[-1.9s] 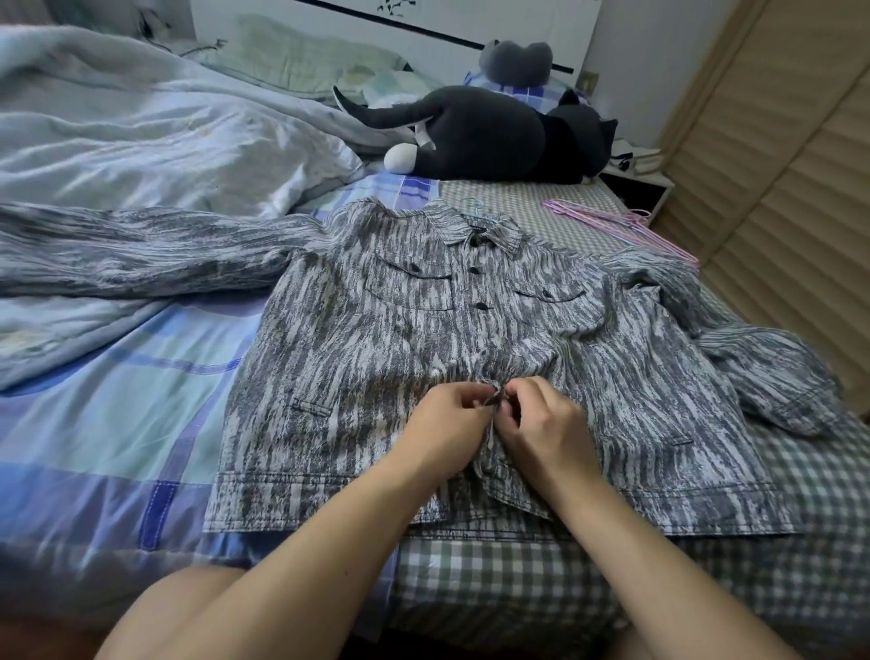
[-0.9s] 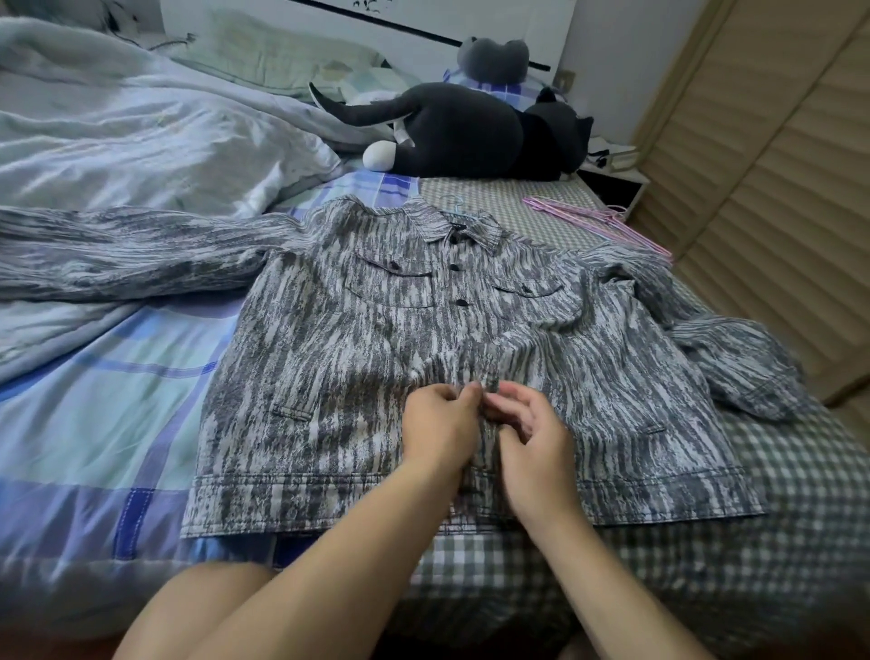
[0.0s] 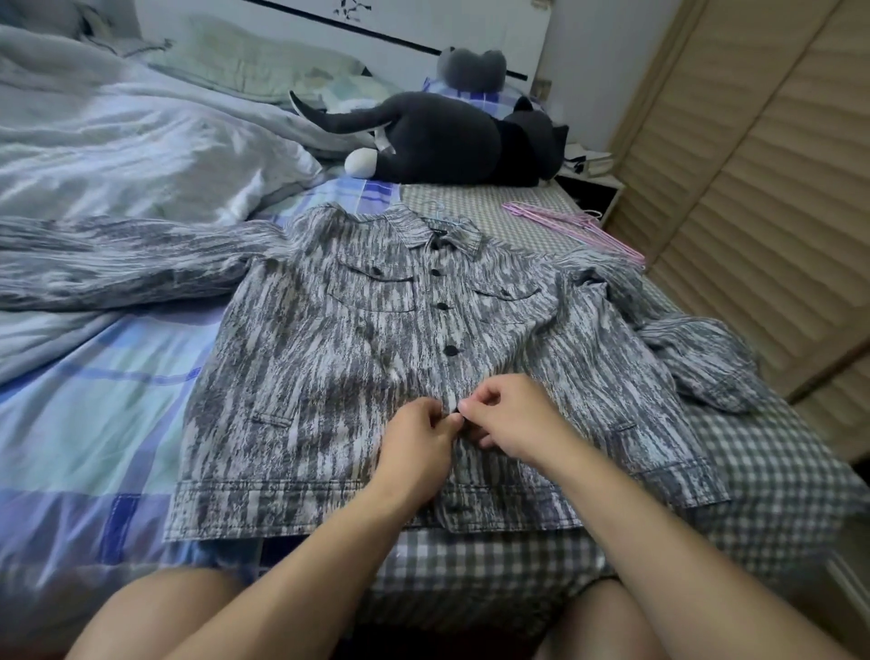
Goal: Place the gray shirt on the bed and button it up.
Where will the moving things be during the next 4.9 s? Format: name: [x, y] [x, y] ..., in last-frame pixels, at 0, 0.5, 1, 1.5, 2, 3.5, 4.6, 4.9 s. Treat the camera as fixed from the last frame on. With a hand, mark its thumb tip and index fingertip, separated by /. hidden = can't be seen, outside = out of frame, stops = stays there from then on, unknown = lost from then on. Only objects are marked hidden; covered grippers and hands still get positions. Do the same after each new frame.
gray streaked button-up shirt: [450, 354] [451, 352] [457, 354] [477, 372] [472, 379] [475, 391] stops
left hand: [455, 410]/[448, 436] [456, 407]/[446, 409] [441, 433]/[436, 436] [398, 535]/[398, 535] [450, 552]/[455, 567] [476, 543]/[472, 531] [460, 530]/[458, 531] [445, 529]/[439, 533]
right hand: [460, 402]/[466, 411] [460, 400]/[459, 403] [480, 547]/[486, 442] [555, 489]/[533, 467] [502, 522]/[504, 523] [469, 520]/[471, 527] [459, 534]/[469, 543] [470, 517]/[474, 528]

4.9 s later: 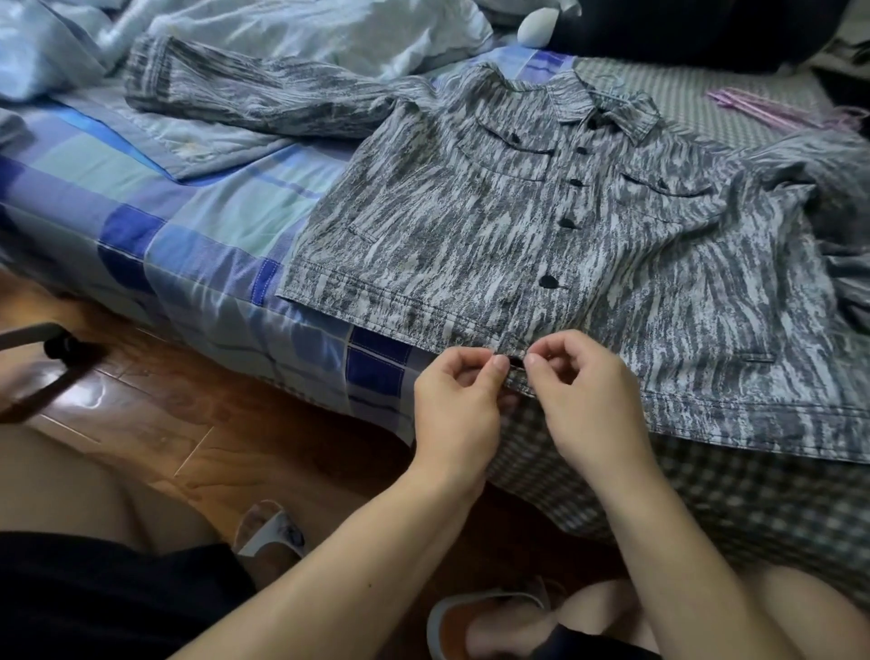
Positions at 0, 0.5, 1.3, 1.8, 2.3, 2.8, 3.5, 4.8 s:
gray streaked button-up shirt: [564, 231] [563, 231] [565, 230] [566, 231] [566, 229] [567, 230] [567, 230] [537, 195]
left hand: [502, 359]/[495, 361] [491, 377]/[490, 360] [511, 359]/[507, 339] [514, 352]/[504, 350] [501, 364]/[490, 367] [505, 355]/[500, 341] [496, 362]/[481, 372] [187, 199]/[199, 191]
right hand: [528, 355]/[529, 364] [510, 360]/[523, 375] [515, 334]/[524, 355] [510, 343]/[516, 367] [511, 347]/[524, 373] [516, 332]/[534, 341] [548, 333]/[532, 338] [340, 147]/[351, 91]

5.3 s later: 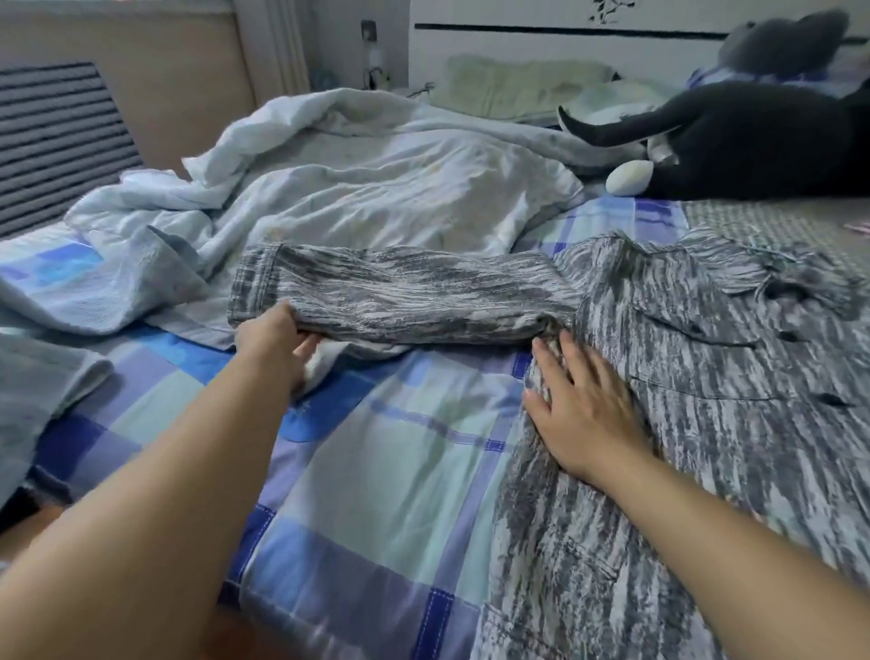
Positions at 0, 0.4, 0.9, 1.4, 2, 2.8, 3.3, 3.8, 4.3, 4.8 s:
gray streaked button-up shirt: [775, 442] [832, 440] [851, 510] [868, 519] outside outside outside outside outside outside
left hand: [297, 316]/[297, 308] [353, 260]/[349, 260] outside outside outside outside outside outside outside outside
right hand: [528, 382]/[543, 333] [553, 362]/[566, 318] outside outside outside outside outside outside outside outside

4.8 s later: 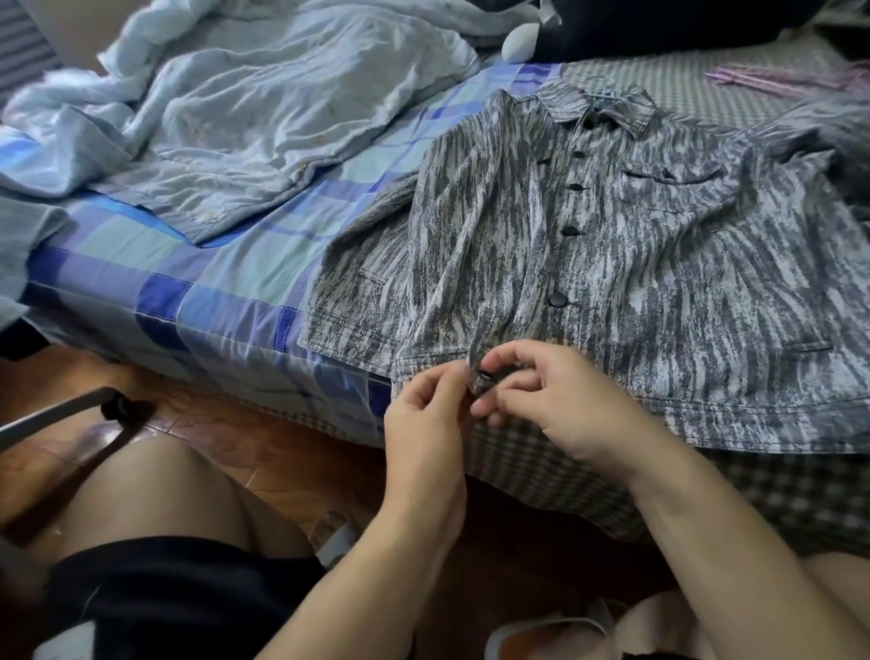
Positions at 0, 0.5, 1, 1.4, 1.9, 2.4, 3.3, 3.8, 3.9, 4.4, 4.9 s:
left hand: [473, 370]/[480, 372] [479, 374]/[456, 374] [480, 383]/[465, 371] [475, 376]/[467, 379] [487, 386]/[484, 375] [449, 364]/[450, 360] [467, 352]/[469, 345] [459, 352]/[463, 338] [449, 335]/[450, 325] [462, 317]/[442, 306] [479, 342]/[456, 330]
right hand: [498, 399]/[479, 368] [490, 376]/[496, 372] [484, 370]/[488, 371] [488, 362]/[497, 371] [491, 368]/[496, 378] [470, 376]/[485, 367] [481, 327]/[489, 321] [480, 353]/[459, 325] [476, 349]/[452, 314] [491, 310]/[475, 299] [510, 336]/[493, 323]

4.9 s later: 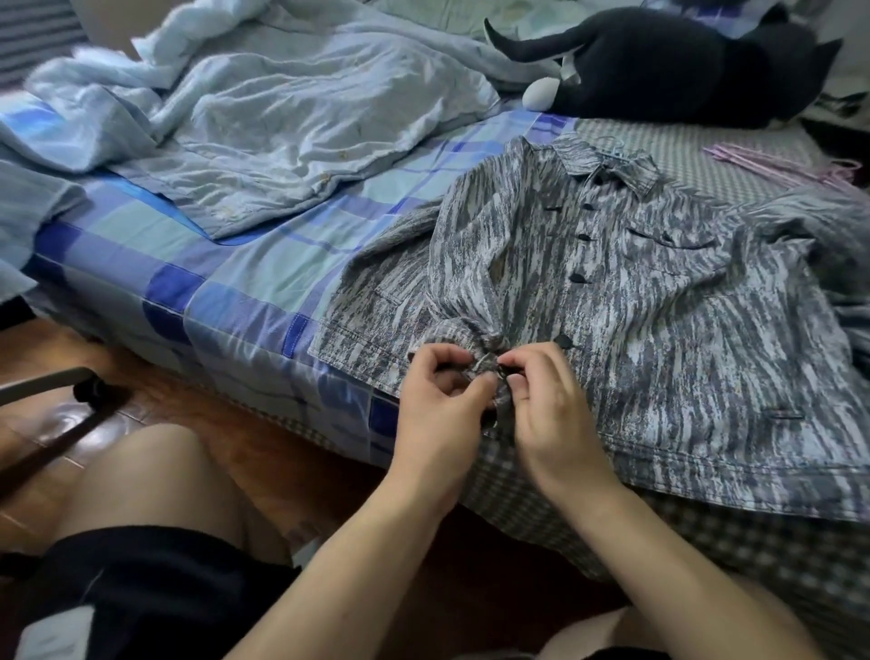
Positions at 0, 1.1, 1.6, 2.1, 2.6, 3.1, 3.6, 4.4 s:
gray streaked button-up shirt: [576, 286] [566, 286] [601, 286] [587, 297] [586, 292] [592, 295] stops
left hand: [491, 374]/[471, 360] [709, 416]/[760, 367] [691, 308]/[718, 302] [461, 386]/[457, 338] [601, 392]/[640, 366] [613, 360]/[617, 366] [611, 341]/[612, 351] [644, 356]/[651, 372]
right hand: [520, 372]/[505, 357] outside outside [603, 508]/[601, 518] [621, 433]/[644, 374] [658, 424]/[660, 388] [689, 387]/[672, 380] [671, 387]/[667, 377]

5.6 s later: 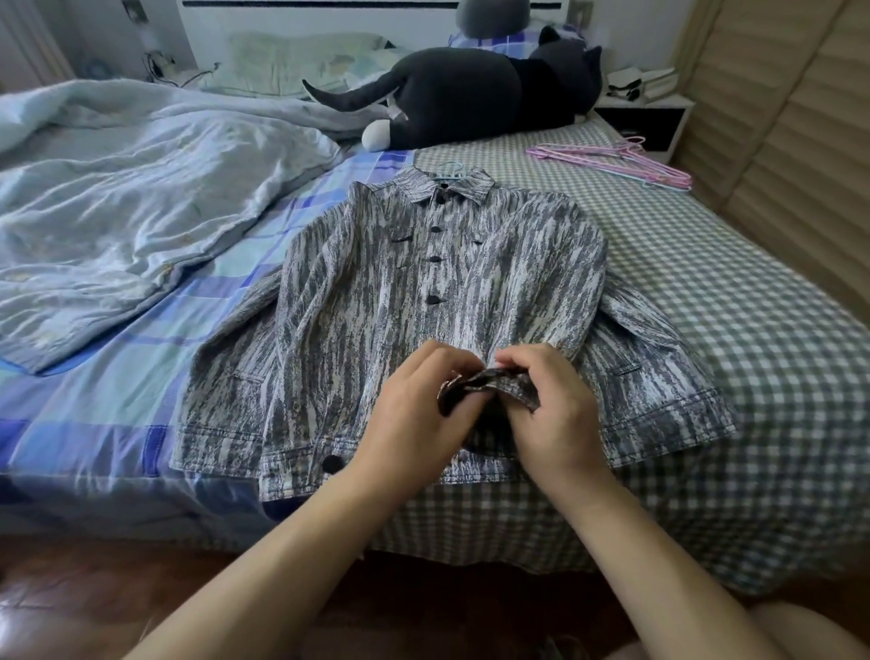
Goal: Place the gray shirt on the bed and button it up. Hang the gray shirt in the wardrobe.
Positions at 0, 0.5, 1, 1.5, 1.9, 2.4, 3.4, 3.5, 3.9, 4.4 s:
gray streaked button-up shirt: [436, 312] [436, 311] [439, 311] [437, 312] [436, 312] [435, 311] [432, 316] [431, 315] [433, 315] [466, 351]
left hand: [477, 388]/[475, 369] [460, 357]/[461, 345] [467, 364]/[472, 343] [466, 358]/[463, 350] [460, 391]/[456, 380] [458, 362]/[457, 359] [311, 411]/[319, 347] [280, 413]/[309, 359] [342, 249]/[336, 239] [376, 280]/[364, 255]
right hand: [499, 385]/[500, 354] [487, 392]/[479, 337] [499, 372]/[487, 340] [478, 375]/[471, 339] [476, 387]/[467, 380] [480, 373]/[477, 366] [544, 368]/[579, 321] [578, 384]/[559, 327] [556, 247]/[545, 242] [524, 213]/[527, 207]

